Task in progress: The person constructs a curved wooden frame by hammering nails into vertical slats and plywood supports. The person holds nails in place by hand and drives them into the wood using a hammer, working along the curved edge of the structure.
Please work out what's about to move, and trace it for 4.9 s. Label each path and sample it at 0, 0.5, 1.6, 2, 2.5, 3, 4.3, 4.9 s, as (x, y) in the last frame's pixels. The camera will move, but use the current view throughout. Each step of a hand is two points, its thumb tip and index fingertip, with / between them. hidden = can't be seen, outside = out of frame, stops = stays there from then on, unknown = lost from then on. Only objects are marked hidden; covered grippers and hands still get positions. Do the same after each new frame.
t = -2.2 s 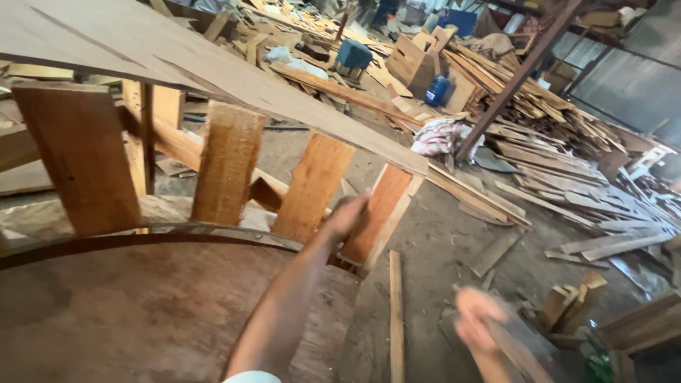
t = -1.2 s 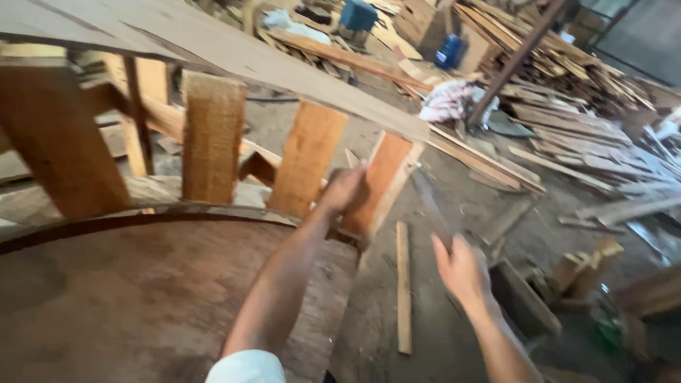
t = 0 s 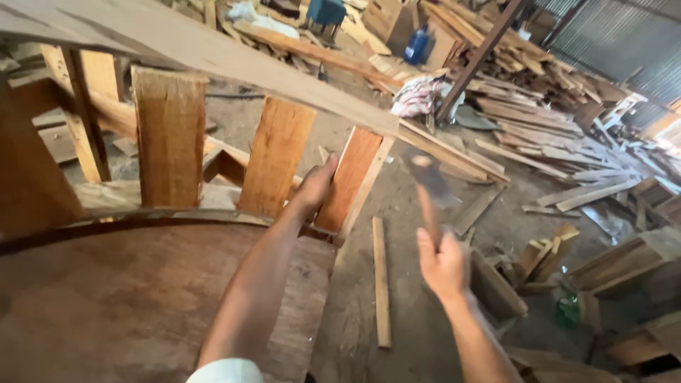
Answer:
hammer with wooden handle: (429, 213) (423, 220) (428, 314) outside outside hidden hidden outside
left hand: (336, 154)/(353, 167) (330, 162)/(330, 183) (354, 330)/(378, 356) outside outside unknown
right hand: (424, 233)/(430, 237) (415, 241)/(422, 245) outside outside unknown

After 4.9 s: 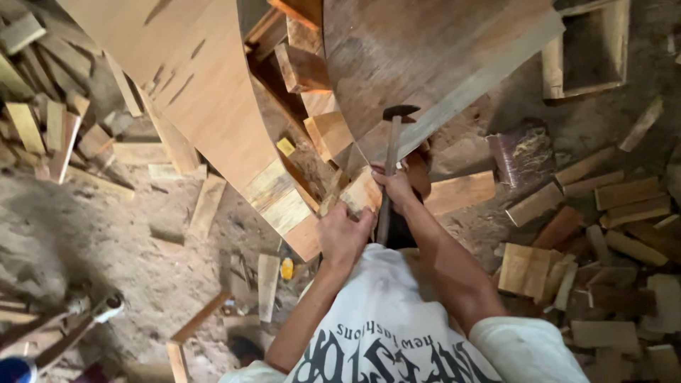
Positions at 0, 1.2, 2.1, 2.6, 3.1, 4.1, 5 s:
hammer with wooden handle: (390, 165) (373, 179) (372, 178) (373, 170) (372, 171) (366, 183) (374, 173)
left hand: (369, 207)/(351, 217) (340, 201)/(319, 216) (341, 197)/(322, 210) (342, 206)/(323, 217) (354, 209)/(334, 217) (339, 212)/(319, 197) (327, 219)/(313, 210)
right hand: (372, 173)/(371, 162) (355, 183)/(346, 170) (354, 180)/(345, 172) (355, 182)/(357, 181) (354, 188)/(357, 185) (348, 200)/(351, 188) (358, 193)/(363, 186)

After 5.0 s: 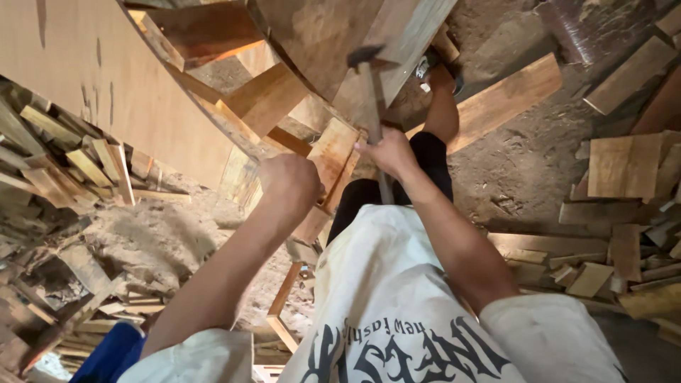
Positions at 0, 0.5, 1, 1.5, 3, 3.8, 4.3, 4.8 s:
hammer with wooden handle: (372, 117) (350, 122) (354, 130) (361, 117) outside outside outside outside
left hand: (320, 192)/(303, 186) (316, 196)/(301, 195) (316, 199)/(312, 205) (320, 177)/(312, 179) (488, 209)/(497, 215) (274, 214)/(282, 208) (224, 202)/(232, 204) (231, 190)/(240, 197)
right hand: (358, 148)/(365, 137) (340, 151)/(345, 126) (344, 157)/(344, 131) (350, 143)/(355, 128) (449, 6)/outside outside outside outside

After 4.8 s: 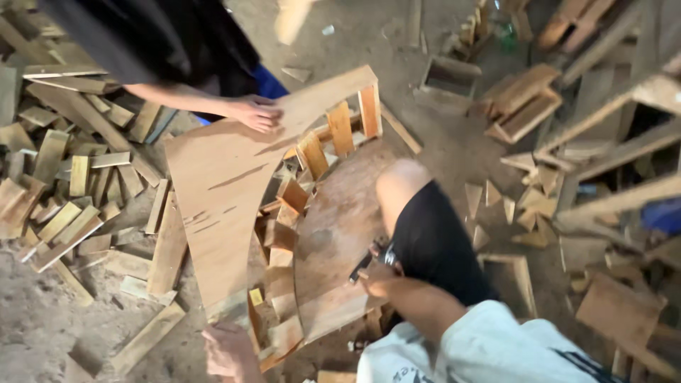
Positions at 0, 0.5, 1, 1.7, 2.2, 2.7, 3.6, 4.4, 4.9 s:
hammer with wooden handle: (375, 277) (372, 302) (379, 310) stops
left hand: (218, 323)/(215, 332) (221, 321)/(216, 328) (234, 328)/(230, 328) (287, 344)/(277, 356) (290, 351)/(284, 370) (290, 352)/(283, 368) (290, 353)/(282, 373) (286, 350)/(277, 370) (288, 349)/(277, 362)
right hand: (368, 279)/(368, 278) (366, 303)/(367, 308) (374, 307)/(374, 313) (373, 310)/(373, 314) (372, 311)/(375, 319) stops

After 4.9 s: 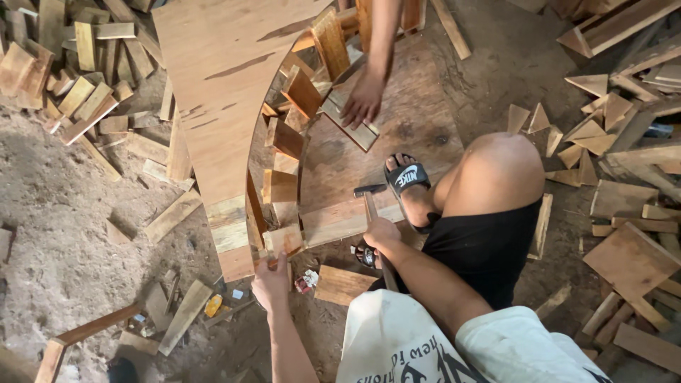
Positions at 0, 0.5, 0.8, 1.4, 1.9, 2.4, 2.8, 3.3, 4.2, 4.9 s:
hammer with wooden handle: (377, 232) (374, 232) (372, 235) (310, 218) (288, 195) (291, 222) (280, 237) (280, 253) (279, 251) (260, 225)
left hand: (284, 253)/(274, 262) (329, 285)/(334, 288) (337, 291)/(343, 291) (333, 292)/(339, 302) (360, 332)/(363, 327) (324, 271)/(323, 271) (246, 264)/(239, 267) (247, 268)/(238, 267) (247, 270)/(237, 268) (274, 256)/(262, 273)
right hand: (371, 234)/(371, 239) (368, 233)/(371, 231) (358, 236)/(363, 239) (321, 268)/(293, 240) (255, 241)/(249, 242) (296, 230)/(295, 222) (282, 240)/(278, 241) (292, 258)/(275, 247) (287, 258)/(270, 244) (270, 240)/(267, 230)

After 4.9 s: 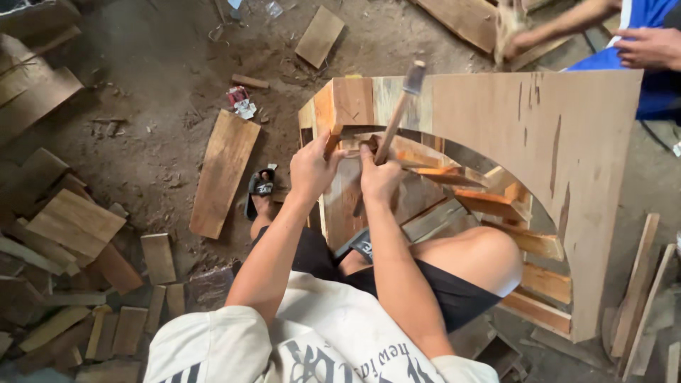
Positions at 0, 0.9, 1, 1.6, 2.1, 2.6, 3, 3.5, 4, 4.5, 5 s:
hammer with wooden handle: (387, 140) (397, 129) (396, 126) (407, 122) (408, 120) (407, 114) (407, 110) (406, 111) (416, 160) (414, 179) (401, 175)
left hand: (349, 154)/(329, 129) (346, 140)/(339, 141) (347, 137)/(340, 140) (331, 152)/(341, 168) (336, 151)/(340, 158) (337, 149)/(341, 158) (334, 147)/(341, 156) (334, 144)/(341, 151) (338, 146)/(341, 154) stops
right hand: (366, 148)/(376, 144) (367, 144)/(376, 136) (368, 141)/(375, 137) (369, 137)/(380, 135) (369, 134)/(380, 133) (370, 129)/(380, 130) (368, 125)/(379, 127) (367, 125)/(379, 132) (401, 179)/(402, 180) (396, 204)/(402, 196) (393, 198)/(400, 202)

